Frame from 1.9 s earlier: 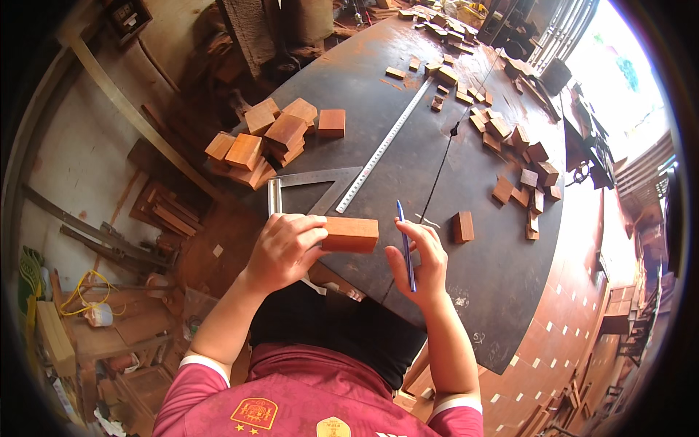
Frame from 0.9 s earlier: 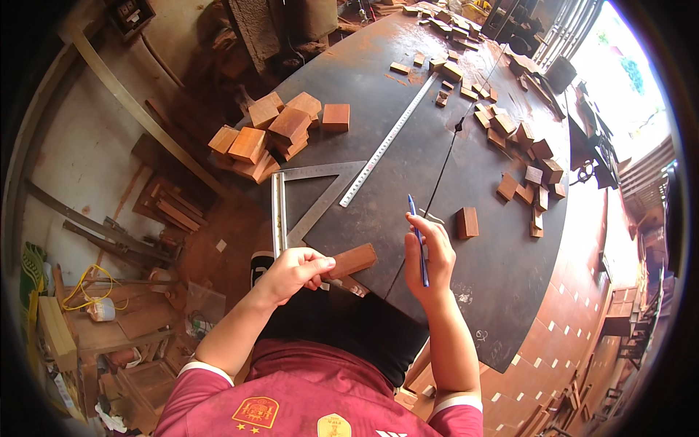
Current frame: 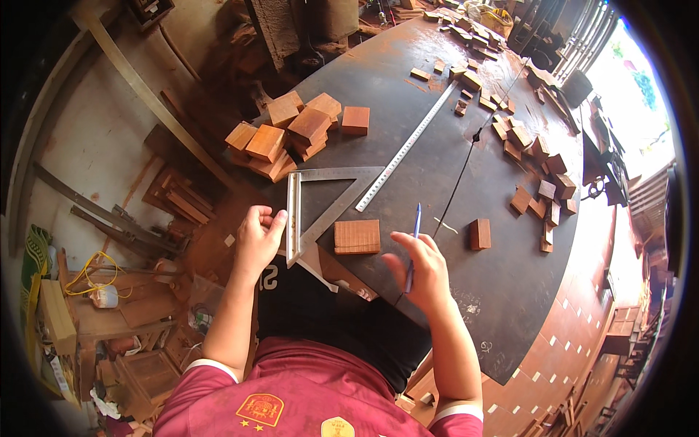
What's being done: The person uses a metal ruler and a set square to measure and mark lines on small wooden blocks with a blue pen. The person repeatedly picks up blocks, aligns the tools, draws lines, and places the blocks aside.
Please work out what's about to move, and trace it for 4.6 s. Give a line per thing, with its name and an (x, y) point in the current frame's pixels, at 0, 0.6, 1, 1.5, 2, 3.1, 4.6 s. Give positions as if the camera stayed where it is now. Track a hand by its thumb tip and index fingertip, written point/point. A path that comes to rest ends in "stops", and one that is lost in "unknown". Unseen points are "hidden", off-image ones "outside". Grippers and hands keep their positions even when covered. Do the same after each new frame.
wooden block: (357, 236) (363, 239) (360, 237) (384, 248) (372, 252) stops
blue pen: (413, 248) (406, 240) (393, 239) (412, 237) (394, 241) stops
left hand: (282, 213)/(269, 210) (364, 203)/(352, 200) (366, 204)/(353, 204) (342, 213)/(340, 206) (325, 234)/(326, 232) (349, 239)/(346, 236) (354, 247)/(353, 245)
right hand: (387, 260)/(397, 236) (374, 260)/(388, 231) (373, 259)/(380, 227) (392, 266)/(401, 226) (369, 281)/(380, 234) (370, 280)/(378, 239) (370, 281)/(378, 241)

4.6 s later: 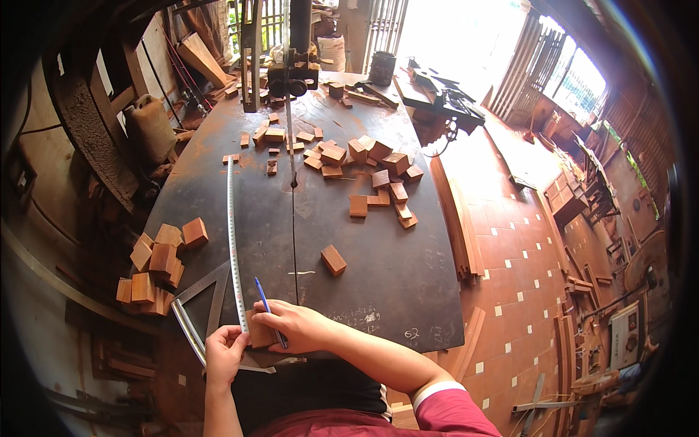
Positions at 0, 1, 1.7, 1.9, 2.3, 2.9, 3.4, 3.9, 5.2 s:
blue pen: (270, 311) (277, 310) (277, 310) (278, 310) (278, 309) (277, 308) (292, 305) (293, 330) (290, 336)
long metal ruler: (233, 245) (229, 259) stops
left hand: (247, 332)/(246, 331) (248, 337)/(250, 332) (252, 343)/(253, 336) (255, 343)/(254, 337) stops
right hand: (276, 349)/(257, 318) (279, 347)/(260, 316) (280, 347)/(261, 314) (280, 347)/(260, 315) (282, 346)/(261, 315) (278, 346)/(258, 311) (293, 292)/(269, 295) (271, 334)/(277, 331) (269, 340)/(274, 335)

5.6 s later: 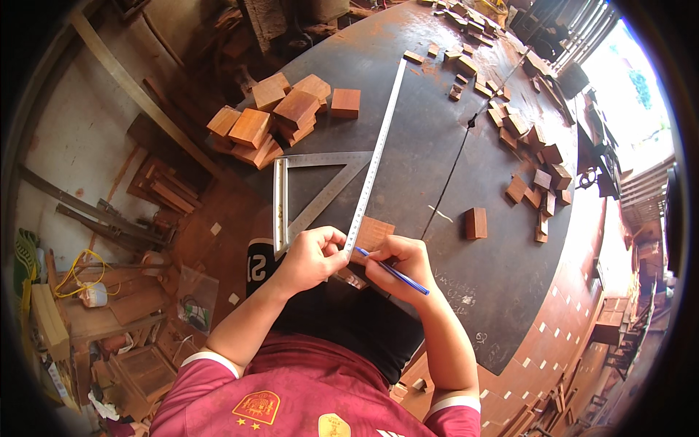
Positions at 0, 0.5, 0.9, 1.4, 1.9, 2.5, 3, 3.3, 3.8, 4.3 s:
blue pen: (393, 271) (395, 270) (393, 270) (398, 262) (396, 262) (406, 259) (394, 246) (397, 246) (399, 249) (417, 255)
long metal ruler: (377, 155) (375, 153) (379, 155) (376, 154) (376, 154) (379, 153) (395, 123) stops
metal triangular set square: (309, 188) (309, 188) (309, 188) (309, 188) (309, 188) (309, 188) (309, 188) (312, 188) (288, 224) (332, 235)
left hand: (348, 253)/(348, 247) (350, 254)/(350, 247) (350, 255)/(350, 247) (350, 255)/(351, 248) (351, 256)/(352, 247) (346, 249)/(346, 242) (300, 194)/(286, 174) (282, 215)/(276, 212) (270, 265)/(274, 253) (326, 289)/(327, 281)
right hand: (367, 262)/(377, 261) (369, 260)/(379, 260) (369, 259)/(379, 259) (375, 247)/(384, 250) (373, 248)/(384, 251) (379, 244)/(391, 249) (366, 269)/(384, 219) (360, 272)/(392, 220) (369, 266)/(391, 224) (393, 242)/(401, 222)

